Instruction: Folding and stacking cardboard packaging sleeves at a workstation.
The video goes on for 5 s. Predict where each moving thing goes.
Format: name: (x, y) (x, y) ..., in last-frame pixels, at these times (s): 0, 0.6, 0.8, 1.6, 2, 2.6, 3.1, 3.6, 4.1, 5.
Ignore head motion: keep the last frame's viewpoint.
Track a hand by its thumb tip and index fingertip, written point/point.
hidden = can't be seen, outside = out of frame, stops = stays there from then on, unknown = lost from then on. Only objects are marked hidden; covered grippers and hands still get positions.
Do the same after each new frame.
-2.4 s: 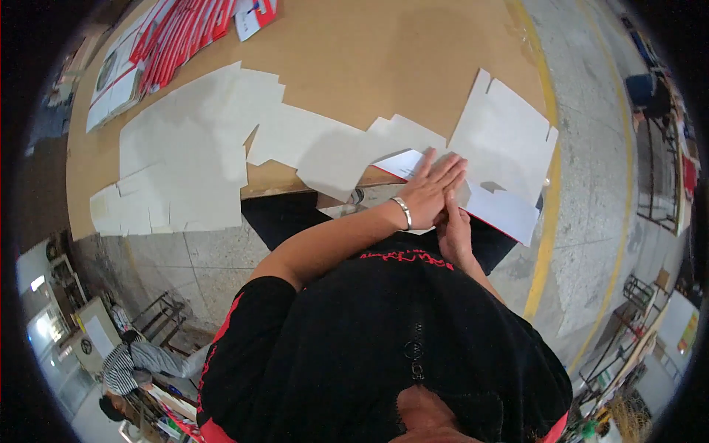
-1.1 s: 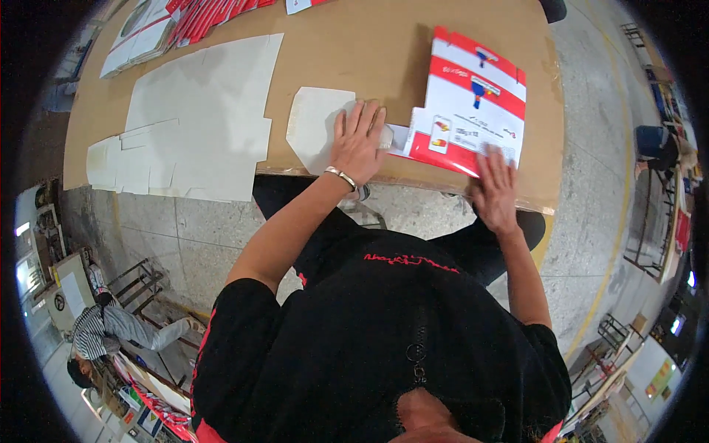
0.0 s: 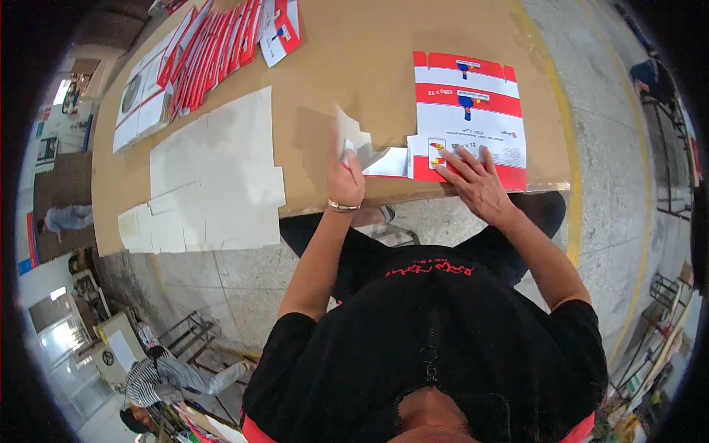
red and white cardboard sleeve: (456, 127) (461, 126) (463, 125) (463, 125) (488, 135) (343, 11) (309, 38) stops
red and white cardboard sleeve: (213, 177) (213, 177) (213, 177) (213, 177) (213, 177) (213, 177) (280, 169) (442, 155) (455, 149) (488, 168)
left hand: (351, 152)/(336, 129) (403, 175)/(405, 142) (403, 174)/(404, 142) (417, 152)/(405, 117) (441, 177)/(434, 158) (294, 232)/(266, 216) (339, 233)/(327, 213) (368, 199)/(369, 185) (429, 198)/(428, 179) (466, 213)/(476, 171)
right hand: (459, 188)/(439, 163) (462, 185)/(432, 164) (463, 186)/(430, 164) (467, 185)/(436, 165) (471, 214)/(472, 201) (367, 19)/(371, 16) (361, 195)/(343, 194) (529, 200)/(526, 191) (519, 199)/(549, 170) (463, 206)/(450, 205)

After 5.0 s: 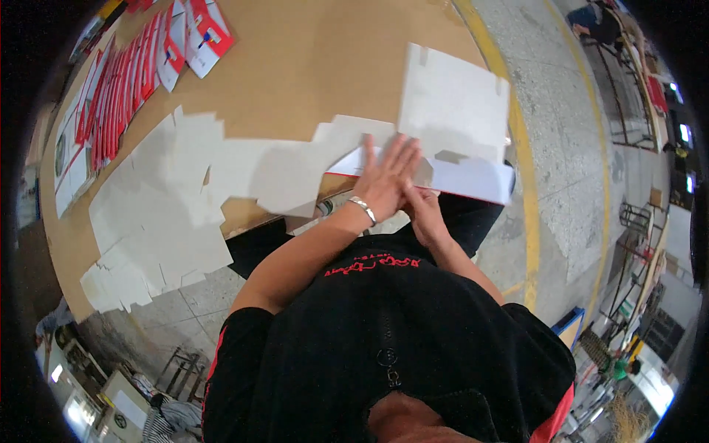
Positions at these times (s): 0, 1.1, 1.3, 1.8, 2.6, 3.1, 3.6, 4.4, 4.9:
red and white cardboard sleeve: (427, 138) (378, 101) (351, 102) (359, 111) (372, 115) (378, 108) (380, 101) outside hidden
left hand: (411, 192)/(413, 145) (292, 172)/(287, 166) (310, 169)/(294, 147) (257, 206)/(235, 170) (297, 171)/(303, 139) (320, 171)/(322, 138) (337, 145)/(317, 108) (249, 237)/(212, 216) (241, 259)/(205, 231)
right hand: (405, 186)/(392, 187) (450, 132)/(445, 107) (411, 156)/(397, 125) (374, 185)/(364, 146) (395, 160)/(358, 141) (394, 168)/(355, 152) (396, 172)/(365, 150) (473, 85)/(481, 79) (424, 16)/(443, 8)

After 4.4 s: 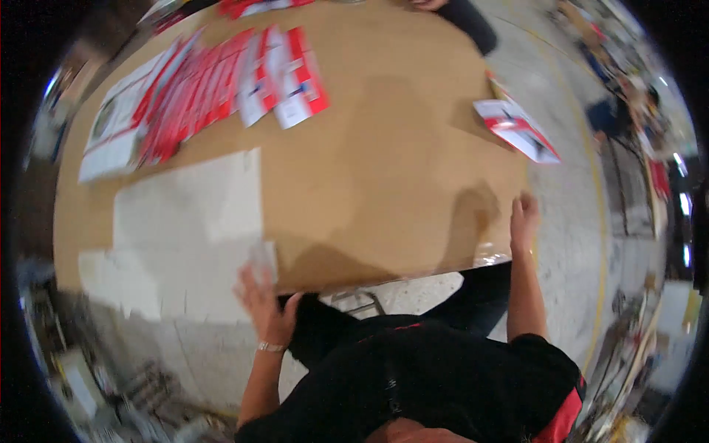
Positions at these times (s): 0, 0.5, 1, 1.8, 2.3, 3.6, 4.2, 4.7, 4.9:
red and white cardboard sleeve: (515, 127) hidden hidden hidden (604, 50) (604, 50) (604, 50) (604, 50) hidden
red and white cardboard sleeve: (186, 233) (186, 233) (221, 226) (406, 198) (414, 200) (396, 186) (416, 184) (418, 193) (434, 200)
left hand: (297, 296)/(267, 266) (272, 310)/(245, 274) (288, 308)/(283, 281) (315, 271)/(326, 252) (372, 267)/(376, 255) (397, 292)/(403, 248) (316, 270)/(328, 259) (362, 247)/(355, 215) (350, 292)/(351, 243)
right hand: (514, 200)/(520, 194) (485, 126)/(500, 119) (327, 293)/(309, 276) (471, 276)/(473, 271) (458, 276)/(487, 246) (440, 252)/(443, 227) (459, 244)/(457, 222) (417, 256)/(423, 226) (404, 275)/(409, 237)

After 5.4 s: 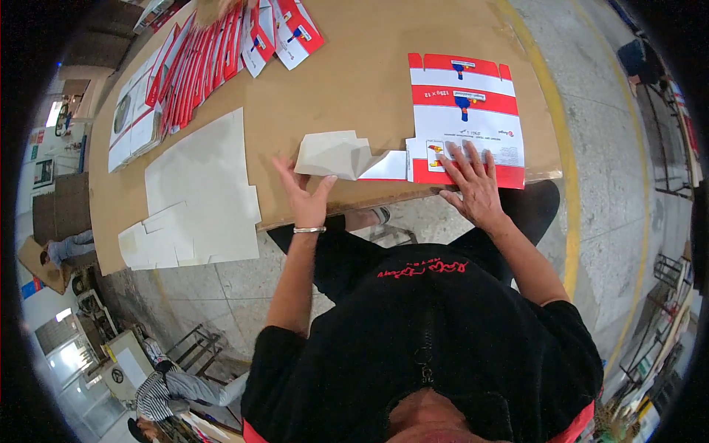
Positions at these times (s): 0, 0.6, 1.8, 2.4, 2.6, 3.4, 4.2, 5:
red and white cardboard sleeve: (454, 131) (458, 127) (457, 122) (380, 73) (313, 34) (282, 37) stops
red and white cardboard sleeve: (197, 197) (197, 197) (197, 197) (197, 197) (197, 197) (341, 133) (417, 128) (489, 138)
left hand: (335, 176)/(291, 149) (380, 175)/(391, 145) (414, 137)/(395, 97) (329, 200)/(294, 167) (276, 250)/(236, 226) (305, 222)/(296, 200) (385, 204)/(389, 188) (448, 212)/(448, 167)
right hand: (442, 192)/(443, 155) (448, 177)/(443, 147) (444, 181)/(442, 154) (445, 113)/(445, 103) (361, 43)/(367, 37) (394, 189)/(394, 182) (477, 187)/(494, 169) (472, 188)/(468, 190)

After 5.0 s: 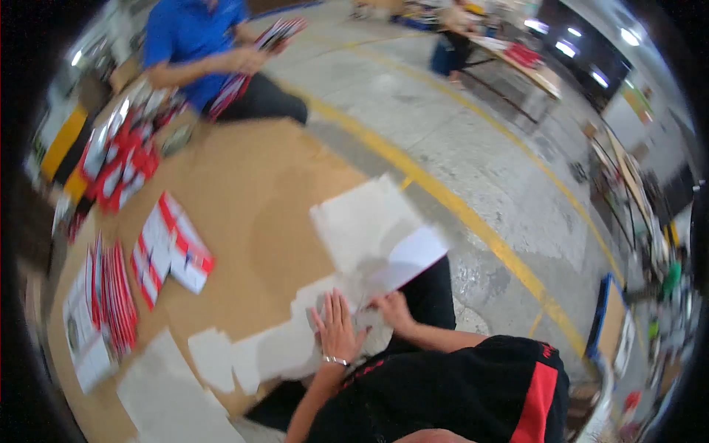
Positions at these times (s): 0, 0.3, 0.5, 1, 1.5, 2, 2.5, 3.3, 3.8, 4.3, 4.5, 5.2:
red and white cardboard sleeve: (360, 249) (304, 258) (299, 279) (331, 263) (297, 276) (305, 273) (313, 272) (316, 270) (317, 272) (315, 264) (316, 275) (170, 265)
left hand: (366, 328)/(341, 297) (379, 324)/(351, 289) (329, 361)/(309, 335) (292, 334)/(287, 329) (291, 379)/(263, 353) (248, 348)/(228, 347) (290, 339)/(280, 316) (298, 337)/(281, 313) (300, 335)/(279, 314) (288, 289)/(264, 275) (317, 318)/(299, 304) (248, 425)/(222, 422)
right hand: (372, 297)/(371, 300) (374, 274)/(357, 257) (370, 269)/(352, 257) (385, 252)/(377, 232) (350, 315)/(325, 294) (349, 314)/(327, 296) (342, 307)/(321, 292) (341, 314)/(323, 299) unknown

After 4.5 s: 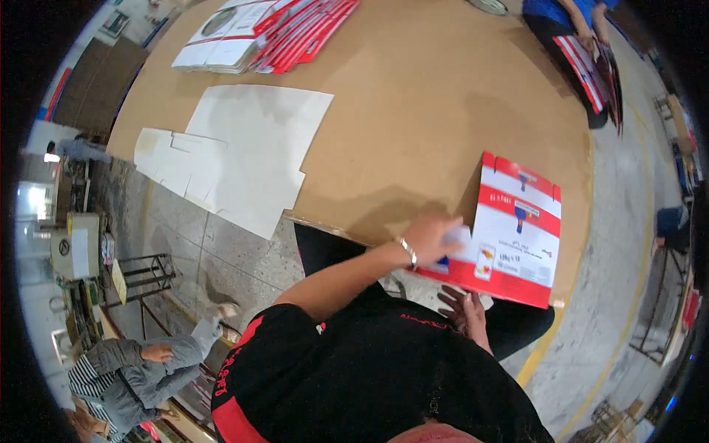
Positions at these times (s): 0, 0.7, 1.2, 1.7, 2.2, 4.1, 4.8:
red and white cardboard sleeve: (507, 235) (386, 61) (379, 58) (380, 47) stops
red and white cardboard sleeve: (244, 153) (244, 153) (244, 153) (243, 152) (361, 198) (533, 260) (495, 211)
left hand: (459, 252)/(458, 224) (285, 229)/(268, 203) (275, 220)/(272, 207) (257, 213)/(256, 203) (389, 280)/(389, 266) (456, 282)/(482, 245) (382, 222)/(385, 210)
right hand: (468, 295)/(457, 282) (425, 75)/(448, 71) (412, 102)/(421, 96) (386, 89)/(411, 65) (410, 267)/(398, 258) (511, 281)/(518, 275) (522, 264)/(528, 239)

